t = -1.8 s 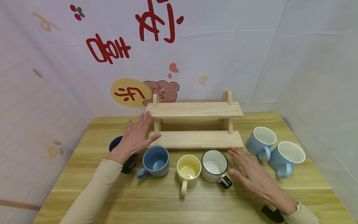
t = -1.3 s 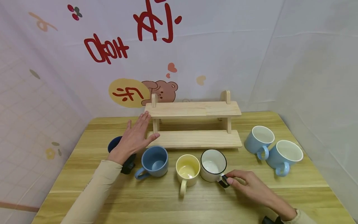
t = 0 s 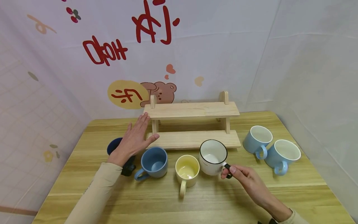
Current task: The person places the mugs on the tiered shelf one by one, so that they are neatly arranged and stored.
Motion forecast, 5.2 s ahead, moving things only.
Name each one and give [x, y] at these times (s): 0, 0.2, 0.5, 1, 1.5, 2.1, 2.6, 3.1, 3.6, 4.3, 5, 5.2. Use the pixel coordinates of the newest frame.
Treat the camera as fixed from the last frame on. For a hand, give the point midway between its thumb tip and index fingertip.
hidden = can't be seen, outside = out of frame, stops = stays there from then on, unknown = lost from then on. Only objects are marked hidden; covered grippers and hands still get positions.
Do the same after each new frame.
white mug with black rim and handle: [213, 157] [214, 152] [216, 143] [219, 127] [222, 112] [224, 102] [222, 100] stops
right hand: [228, 173] [229, 169] [230, 162] [230, 147] [231, 132] [230, 115] [225, 107] [222, 106] [223, 108] [222, 107] [232, 118] [231, 128]

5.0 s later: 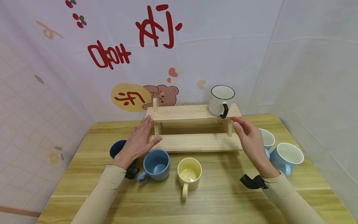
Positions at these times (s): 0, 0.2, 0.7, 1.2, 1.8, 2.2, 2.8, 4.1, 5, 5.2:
yellow mug: [190, 174] [190, 174] [190, 174] [190, 174] [190, 174] [190, 174] [189, 175] [195, 167] [201, 135] [202, 129]
right hand: [234, 121] [233, 131] [220, 160] [207, 181] [194, 196] [188, 199] [185, 202] [205, 185] [209, 152] [209, 145]

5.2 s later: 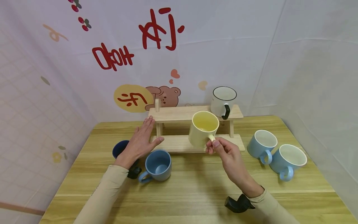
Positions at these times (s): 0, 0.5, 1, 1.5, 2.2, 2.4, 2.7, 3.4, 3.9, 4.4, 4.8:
yellow mug: [204, 129] [204, 115] [201, 104] [200, 102] stops
right hand: [211, 146] [208, 129] [203, 116] [199, 109] [198, 108] [197, 109] [196, 108] [204, 118] [203, 137] [205, 155] [206, 157]

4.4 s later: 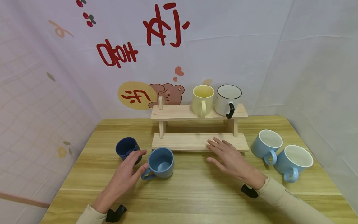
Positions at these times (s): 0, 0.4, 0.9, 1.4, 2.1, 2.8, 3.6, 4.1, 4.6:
steel blue mug: [161, 163] [161, 163] [161, 163] [162, 162] [165, 150] [170, 131] [175, 112] [174, 105] [176, 101]
left hand: [146, 159] [146, 169] [148, 175] [146, 175] [151, 164] [159, 145] [168, 126] [171, 119] [175, 113]

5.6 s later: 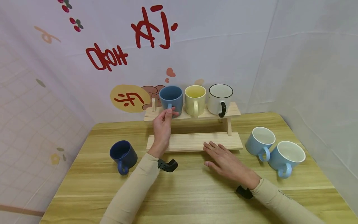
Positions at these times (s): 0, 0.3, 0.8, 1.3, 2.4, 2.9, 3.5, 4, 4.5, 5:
navy blue mug: [123, 155] [123, 155] [123, 155] [123, 155] [123, 155] [123, 155] [122, 155] [121, 154] [117, 149] [126, 145]
left hand: [174, 111] [173, 111] [164, 116] [149, 124] [108, 156] [105, 165] [118, 165] [120, 168] [116, 165] [125, 162]

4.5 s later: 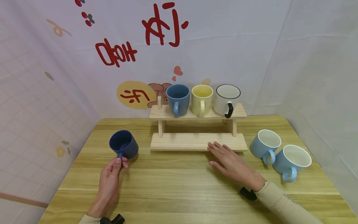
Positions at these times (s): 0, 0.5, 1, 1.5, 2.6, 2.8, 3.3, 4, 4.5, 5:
navy blue mug: [124, 145] [134, 141] [144, 138] [154, 137] [166, 134] [168, 134] stops
left hand: [121, 161] [131, 158] [141, 156] [150, 153] [165, 147] [166, 147] [169, 146] [171, 144] [171, 143] [164, 144]

